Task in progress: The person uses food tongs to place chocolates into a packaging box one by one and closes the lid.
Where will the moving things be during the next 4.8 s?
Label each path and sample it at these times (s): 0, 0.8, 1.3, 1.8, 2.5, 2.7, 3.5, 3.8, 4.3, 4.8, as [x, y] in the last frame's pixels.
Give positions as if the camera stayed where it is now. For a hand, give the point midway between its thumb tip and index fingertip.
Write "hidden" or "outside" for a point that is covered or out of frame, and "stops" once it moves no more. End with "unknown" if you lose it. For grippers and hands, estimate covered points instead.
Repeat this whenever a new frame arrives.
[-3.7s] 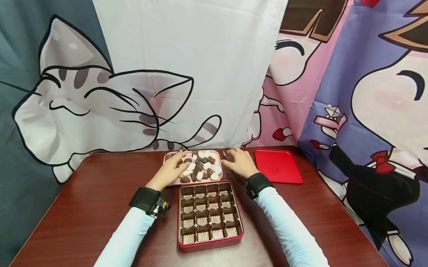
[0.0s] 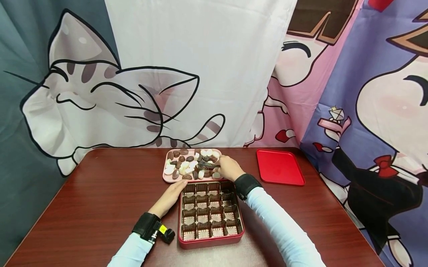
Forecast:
metal food tongs: [210, 164] [214, 161] [218, 159] [209, 171] [202, 187] [202, 186] [212, 169] [218, 160] [225, 156] [222, 158]
brown chocolate: hidden [202, 163] [207, 159] [195, 172] [187, 191] stops
right hand: [208, 170] [216, 167] [218, 163] [210, 173] [205, 190] [204, 189] [213, 172] [219, 163] stops

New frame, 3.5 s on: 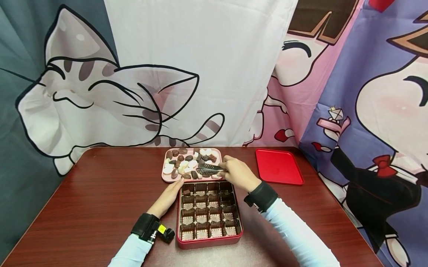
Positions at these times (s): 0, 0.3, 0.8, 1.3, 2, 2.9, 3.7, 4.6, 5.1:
metal food tongs: [211, 169] [218, 159] [224, 155] [222, 158] [220, 158] [221, 152] [217, 169] [218, 179] [223, 162]
brown chocolate: [213, 158] [213, 158] [213, 158] [213, 158] [213, 158] [211, 152] [201, 166] [200, 192] [200, 192]
right hand: [213, 171] [219, 163] [225, 161] [222, 162] [221, 162] [221, 157] [216, 171] [218, 180] [224, 165]

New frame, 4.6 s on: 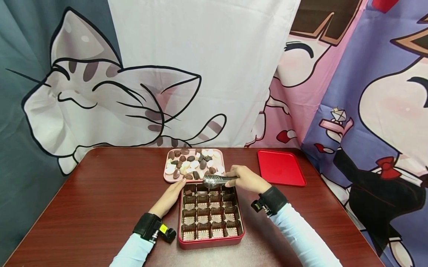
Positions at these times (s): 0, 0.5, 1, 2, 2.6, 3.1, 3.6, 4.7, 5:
metal food tongs: [219, 179] [225, 162] [223, 160] [215, 160] [214, 163] [215, 162] [223, 159] [219, 177] [224, 182]
white oval chocolate: [210, 163] [210, 163] [210, 163] [210, 163] [210, 163] [210, 163] [217, 159] [208, 178] [213, 186]
right hand: [219, 181] [225, 166] [224, 165] [218, 166] [219, 168] [220, 168] [224, 164] [220, 181] [226, 187]

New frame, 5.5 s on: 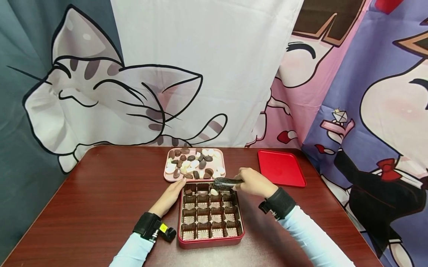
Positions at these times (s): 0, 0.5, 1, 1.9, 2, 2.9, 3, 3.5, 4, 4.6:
metal food tongs: [227, 182] [226, 175] [221, 165] [218, 168] [218, 168] [229, 164] [232, 164] [239, 175] [238, 180] [235, 176]
round brown chocolate: [209, 171] [209, 171] [209, 171] [211, 171] [211, 171] [220, 166] [222, 167] [229, 181] [228, 188] [227, 191]
right hand: [229, 187] [226, 178] [223, 170] [218, 173] [218, 173] [231, 168] [234, 168] [242, 179] [241, 184] [238, 179]

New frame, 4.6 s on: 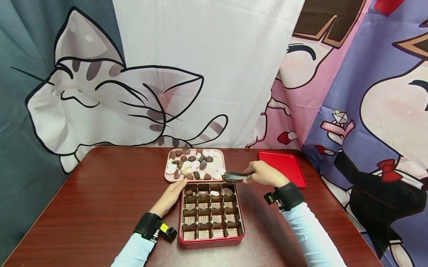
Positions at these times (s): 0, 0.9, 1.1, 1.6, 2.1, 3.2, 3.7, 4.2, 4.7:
metal food tongs: [236, 177] [213, 170] [211, 171] [209, 173] [210, 168] [209, 182] [204, 192] [202, 193] [204, 182]
white teardrop chocolate: [202, 174] hidden hidden [202, 175] [202, 169] [197, 183] [191, 195] [189, 206] [189, 206]
right hand: [239, 180] [218, 175] [216, 174] [214, 175] [214, 172] [211, 184] [207, 194] [204, 193] [205, 183]

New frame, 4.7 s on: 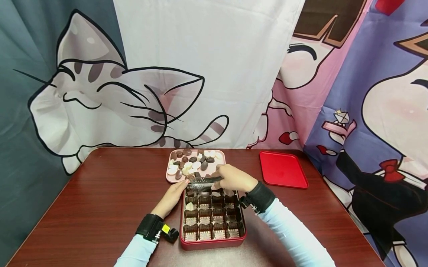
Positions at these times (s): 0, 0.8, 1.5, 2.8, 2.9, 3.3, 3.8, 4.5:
metal food tongs: [205, 182] [206, 166] [205, 173] [213, 169] [215, 172] [220, 186] [219, 193] [224, 177]
dark oblong chocolate: [197, 175] [197, 175] [197, 175] [204, 172] [205, 175] [207, 191] [205, 201] [204, 207]
right hand: [206, 184] [208, 173] [207, 177] [219, 177] [220, 180] [222, 192] [221, 197] [227, 183]

